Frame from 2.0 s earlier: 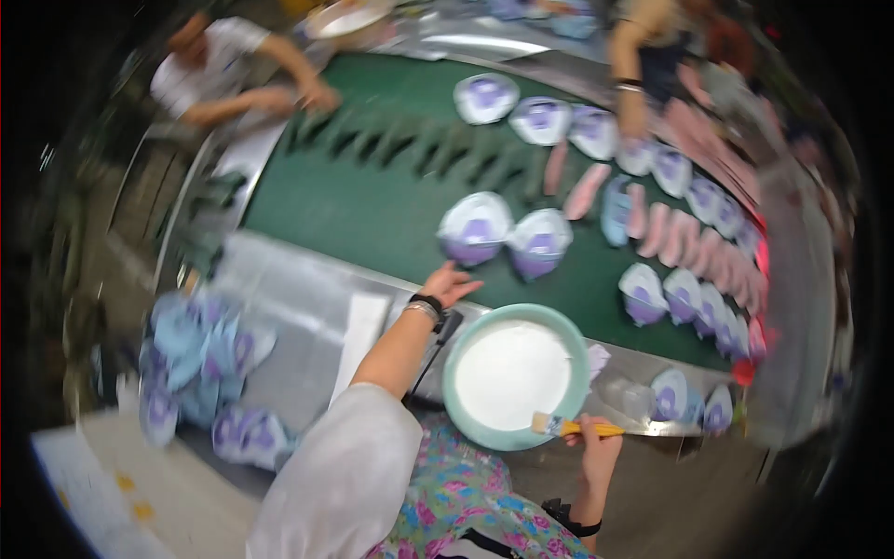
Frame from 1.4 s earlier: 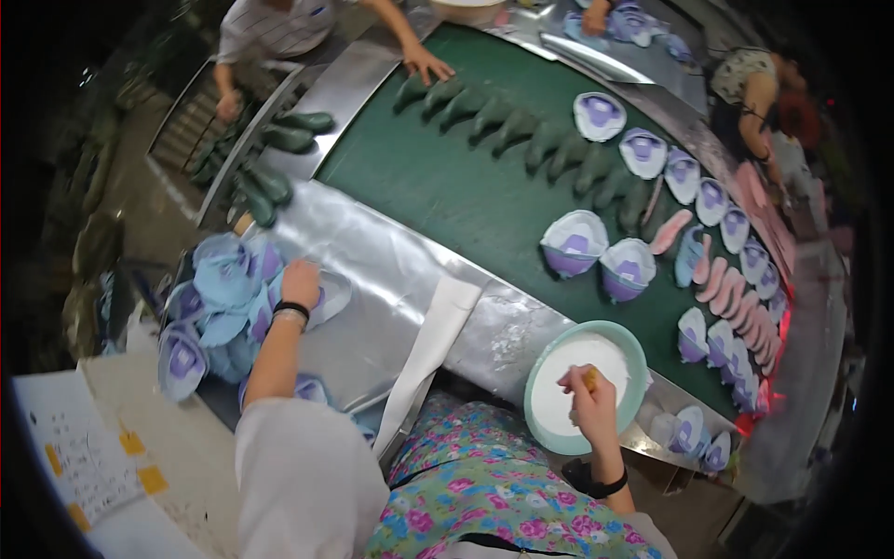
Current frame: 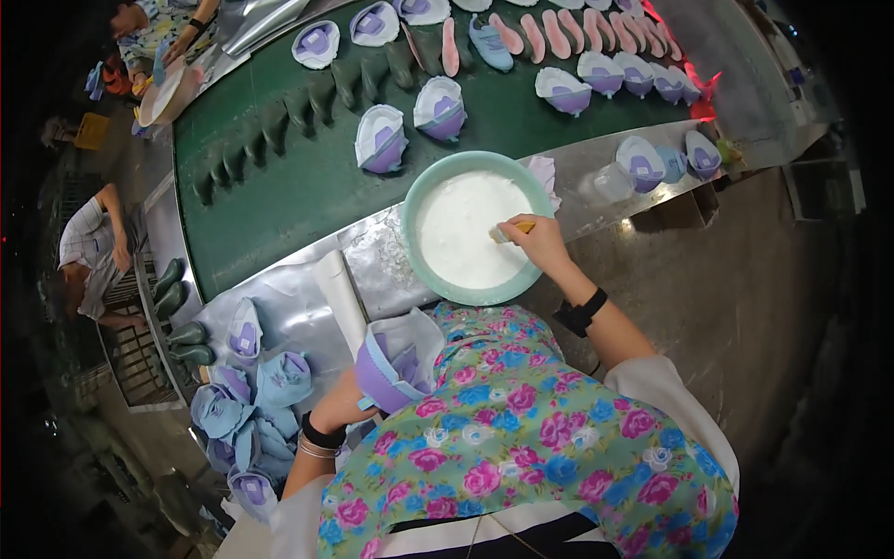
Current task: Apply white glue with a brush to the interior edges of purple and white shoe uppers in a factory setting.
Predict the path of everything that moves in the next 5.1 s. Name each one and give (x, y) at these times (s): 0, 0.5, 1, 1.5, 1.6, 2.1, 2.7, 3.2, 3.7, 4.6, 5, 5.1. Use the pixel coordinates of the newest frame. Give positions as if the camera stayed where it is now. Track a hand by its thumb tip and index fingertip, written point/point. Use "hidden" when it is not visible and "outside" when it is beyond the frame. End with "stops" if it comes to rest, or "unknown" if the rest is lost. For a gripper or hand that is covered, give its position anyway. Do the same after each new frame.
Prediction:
yellow-handled glue brush: (513, 229) (506, 220) (504, 227) (487, 242) (495, 217) (435, 202) (495, 231) (405, 231) (335, 302) (490, 234) (484, 231) (497, 227)
purple and white shoe upper: (398, 361) (401, 285) (429, 260) (392, 249) (388, 257) (424, 285) (345, 167) (367, 150) stops
purple and white shoe upper: (244, 331) (244, 331) (244, 331) (244, 331) (244, 331) (244, 331) (244, 331) (245, 324) (264, 302) (405, 310) (445, 287) (441, 283)
left hand: (402, 389)/(405, 356) (376, 314)/(372, 301) (397, 276)/(394, 257) (371, 263)/(367, 244) (363, 266)/(363, 248) (403, 282)/(416, 266) (347, 212)/(336, 203) (257, 332)/(252, 340) (318, 340)/(282, 303) (382, 321)/(383, 305) (408, 291)/(416, 276) (405, 287)/(413, 272)
right hand: (505, 225)/(511, 230) (505, 227)/(505, 217) (496, 230)/(498, 227) (481, 241)/(488, 243) (488, 217)/(494, 217) (431, 218)/(433, 214) (492, 224)/(498, 228) (391, 236)/(397, 244) (320, 324)/(311, 302) (486, 238)/(487, 231) (481, 241)/(478, 229) (498, 233)/(498, 226)

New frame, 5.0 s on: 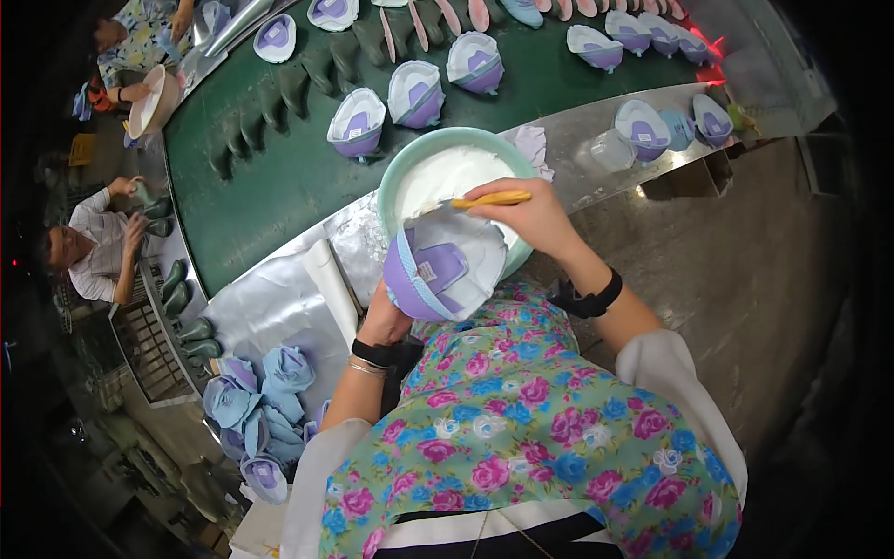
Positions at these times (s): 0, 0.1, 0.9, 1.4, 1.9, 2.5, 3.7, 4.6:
yellow-handled glue brush: (482, 201) (497, 197) (487, 184) (459, 202) (474, 215) (374, 223) (487, 208) (472, 242)
purple and white shoe upper: (443, 266) (437, 262) (384, 258) (407, 268) (319, 152) (337, 139) stops
purple and white shoe upper: (286, 369) (286, 369) (286, 369) (286, 369) (286, 369) (282, 357) (380, 314) (392, 249)
left hand: (405, 271)/(414, 254) (401, 267)/(410, 249) (368, 258)/(381, 252) (377, 263)/(388, 257) (313, 207)/(299, 198) (292, 370)/(283, 368) (352, 335)/(355, 319) (366, 273)/(365, 248)
right hand: (479, 213)/(475, 200) (498, 204)/(499, 195) (475, 187)/(482, 183) (448, 198)/(464, 201) (460, 208)/(469, 211) (354, 215)/(369, 231) (482, 209)/(487, 205) (465, 233)/(476, 237)

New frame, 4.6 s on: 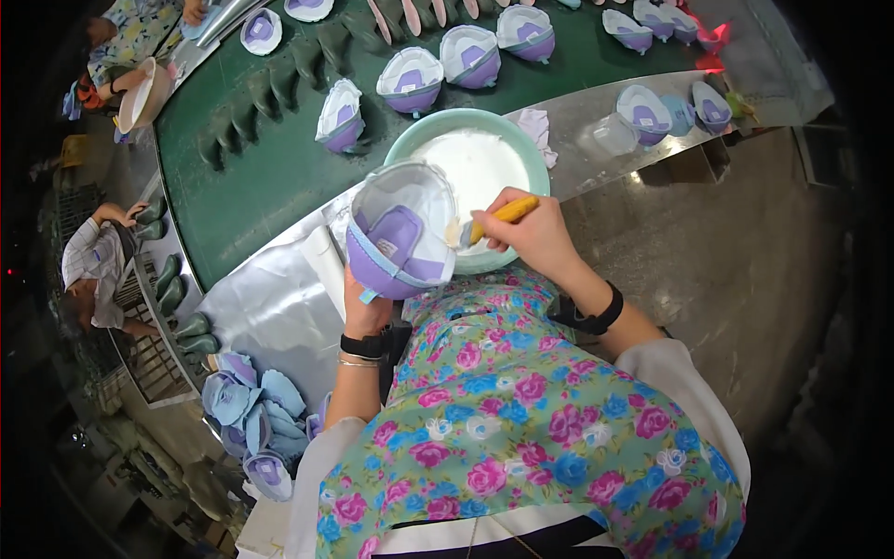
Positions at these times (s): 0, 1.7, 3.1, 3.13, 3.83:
yellow-handled glue brush: (492, 221) (480, 194) (332, 325) (328, 320) (483, 188)
purple and white shoe upper: (401, 231) (323, 123) stops
purple and white shoe upper: hidden hidden (269, 296) (268, 287) (390, 335)
left hand: (376, 256)/(373, 230) (325, 179)/(325, 175) (229, 319)/(224, 283) (242, 321)/(227, 283) (382, 351)/(382, 321)
right hand: (485, 211)/(496, 215) (478, 174)/(486, 182) (333, 326)/(312, 324) (329, 328)/(309, 321) (469, 182)/(484, 190)

